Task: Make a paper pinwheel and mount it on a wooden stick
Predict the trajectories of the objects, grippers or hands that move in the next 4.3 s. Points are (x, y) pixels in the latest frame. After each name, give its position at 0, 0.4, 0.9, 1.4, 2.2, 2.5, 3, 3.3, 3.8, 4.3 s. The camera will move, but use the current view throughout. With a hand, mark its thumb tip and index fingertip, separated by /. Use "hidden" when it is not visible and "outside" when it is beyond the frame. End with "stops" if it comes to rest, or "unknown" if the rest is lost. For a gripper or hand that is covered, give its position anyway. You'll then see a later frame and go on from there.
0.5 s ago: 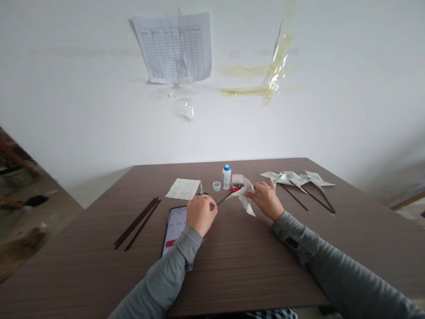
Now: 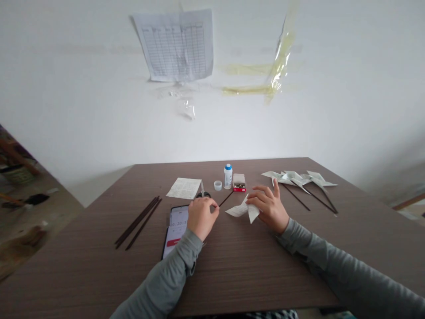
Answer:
white paper pinwheel: (246, 209) (244, 211) (248, 206) (249, 207) (249, 207) (249, 206) (248, 199) (245, 204) (244, 211) (244, 211)
dark wooden stick: (223, 202) (228, 205) (235, 205) (237, 206) (238, 205) (238, 205) (231, 209) (229, 213) (226, 219) (226, 219)
left hand: (213, 208)/(218, 210) (216, 211)/(223, 213) (222, 212)/(229, 214) (222, 212)/(230, 214) (222, 212)/(230, 214) (222, 211)/(230, 214) (220, 211)/(227, 214) (219, 215)/(226, 217) (220, 221)/(226, 224) (220, 220)/(224, 221)
right hand: (253, 201)/(245, 203) (258, 205)/(247, 207) (258, 199)/(247, 202) (253, 199)/(249, 201) (253, 198)/(247, 199) (253, 199)/(247, 200) (247, 199)/(247, 198) (245, 206)/(247, 204) (244, 214)/(244, 213) (243, 215)/(244, 213)

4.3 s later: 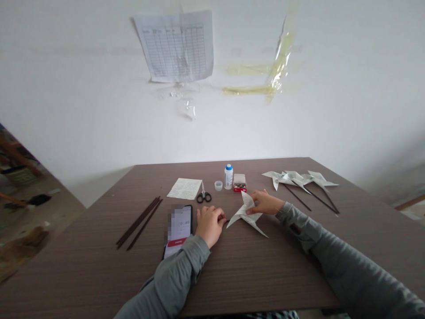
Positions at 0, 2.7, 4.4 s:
white paper pinwheel: (245, 212) (245, 214) (242, 186)
dark wooden stick: (227, 220) hidden (231, 203)
right hand: (244, 215)/(246, 214) (242, 217)/(249, 215) (248, 194)/(250, 190)

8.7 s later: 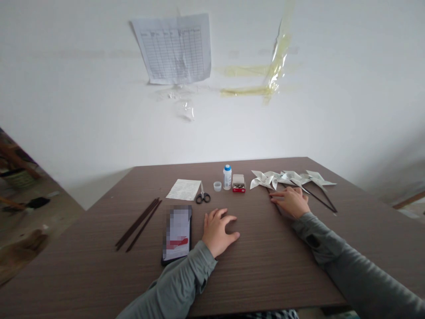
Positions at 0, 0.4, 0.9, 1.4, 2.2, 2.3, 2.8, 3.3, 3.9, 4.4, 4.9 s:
left hand: (237, 237)/(238, 222) (237, 238)/(237, 222) (237, 237)/(237, 222) (237, 236)/(237, 221) (192, 220)/(197, 209) (184, 222)/(188, 210) (174, 234)/(176, 217) stops
right hand: (272, 198)/(270, 196) (278, 196)/(276, 196) (279, 192)/(277, 192) (241, 224)/(233, 208) (239, 226)/(232, 211) stops

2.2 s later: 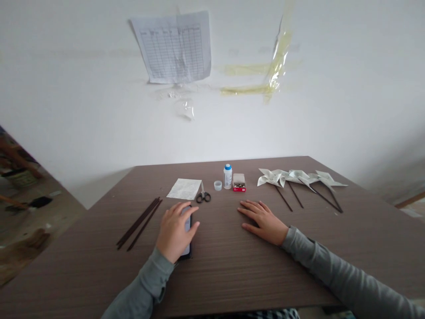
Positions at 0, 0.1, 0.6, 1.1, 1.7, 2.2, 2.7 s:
left hand: (193, 219)/(198, 209) (185, 222)/(189, 209) (175, 233)/(176, 217) stops

